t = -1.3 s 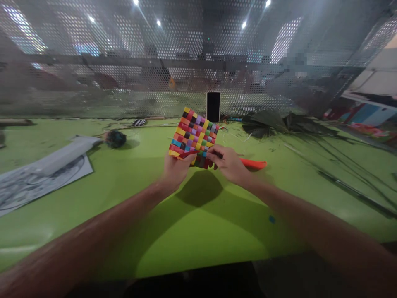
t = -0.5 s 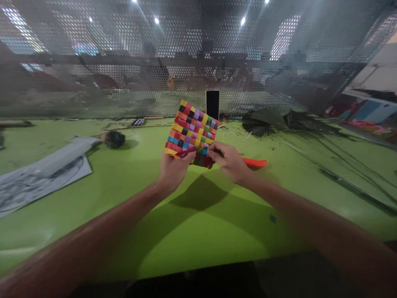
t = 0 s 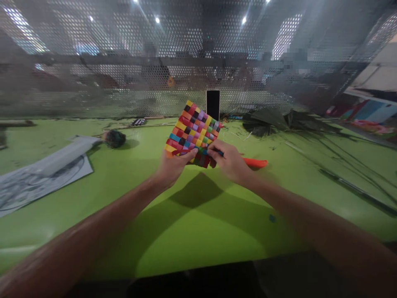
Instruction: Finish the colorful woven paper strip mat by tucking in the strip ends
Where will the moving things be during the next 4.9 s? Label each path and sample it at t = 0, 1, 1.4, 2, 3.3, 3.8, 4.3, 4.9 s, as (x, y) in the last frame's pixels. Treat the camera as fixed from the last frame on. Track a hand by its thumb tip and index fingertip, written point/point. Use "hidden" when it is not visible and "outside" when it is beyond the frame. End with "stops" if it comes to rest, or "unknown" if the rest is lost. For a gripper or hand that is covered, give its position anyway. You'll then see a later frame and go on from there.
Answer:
right hand: (208, 151)/(210, 156) (209, 150)/(211, 156) (208, 152)/(211, 154) (210, 148)/(213, 153) stops

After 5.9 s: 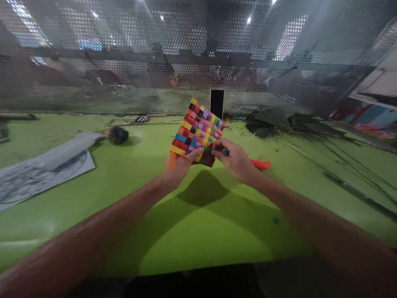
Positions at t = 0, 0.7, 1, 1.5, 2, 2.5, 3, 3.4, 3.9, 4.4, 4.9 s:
left hand: (206, 147)/(203, 139) (205, 146)/(201, 141) (203, 145)/(198, 143) (207, 144)/(200, 132) (209, 145)/(204, 135) (214, 148)/(207, 145) (208, 147)/(204, 141) stops

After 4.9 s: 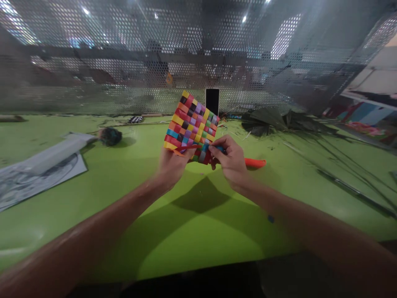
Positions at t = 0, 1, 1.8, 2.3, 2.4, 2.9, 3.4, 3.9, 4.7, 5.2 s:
colorful woven paper mat: (192, 127) (196, 129) (198, 128) (197, 129) (197, 130) (198, 135) (203, 149) (208, 160) (209, 148) (212, 150)
left hand: (199, 144)/(197, 140) (203, 143)/(198, 138) (205, 150)/(202, 140) (202, 151)/(199, 139) (202, 152)/(200, 142) (205, 151)/(202, 147) unknown
right hand: (209, 146)/(213, 146) (210, 147)/(214, 152) (212, 144)/(213, 148) (210, 146)/(208, 148) (209, 147)/(210, 150) (208, 151)/(200, 144) (208, 157)/(206, 161) (209, 147)/(210, 150) (213, 138)/(217, 139) (216, 132)/(222, 136)

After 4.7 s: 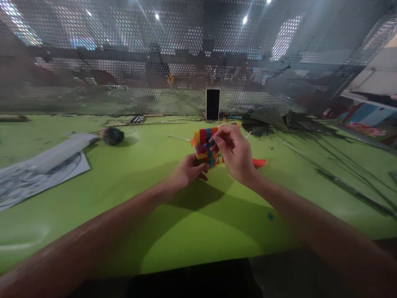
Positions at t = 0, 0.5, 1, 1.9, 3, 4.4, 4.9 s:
colorful woven paper mat: (210, 147) (213, 150) (210, 141) (201, 139) stops
right hand: (214, 137)/(217, 139) (217, 131)/(223, 135) (210, 137)/(212, 139) (207, 149)/(213, 153) (209, 143)/(213, 142) (212, 151)/(208, 145) (211, 148)/(212, 148)

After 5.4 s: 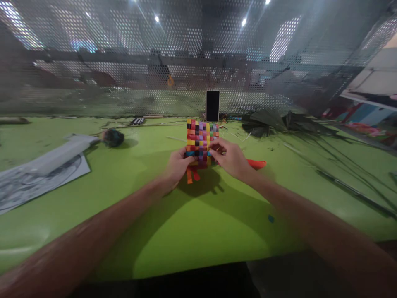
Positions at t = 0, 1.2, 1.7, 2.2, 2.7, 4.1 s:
colorful woven paper mat: (202, 144) (201, 146) (201, 147) (200, 148) (202, 147) (203, 156)
right hand: (210, 152)/(209, 151) (216, 156)/(211, 156) (216, 156)/(213, 155) (214, 156)/(211, 156) (212, 155)/(211, 154) (207, 160)/(204, 165)

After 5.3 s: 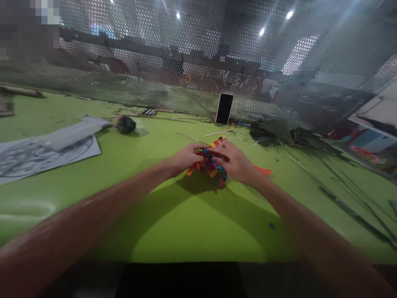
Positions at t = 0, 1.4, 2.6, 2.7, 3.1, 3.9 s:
colorful woven paper mat: (213, 160) (216, 158) (217, 146) stops
left hand: (207, 162)/(214, 153) (213, 165)/(215, 158) (218, 161)/(212, 156) (218, 163)/(212, 155) (214, 160)/(214, 154) (217, 160)/(216, 153)
right hand: (214, 158)/(207, 152) (216, 154)/(215, 150) (218, 156)/(219, 160) (217, 157)/(218, 161) stops

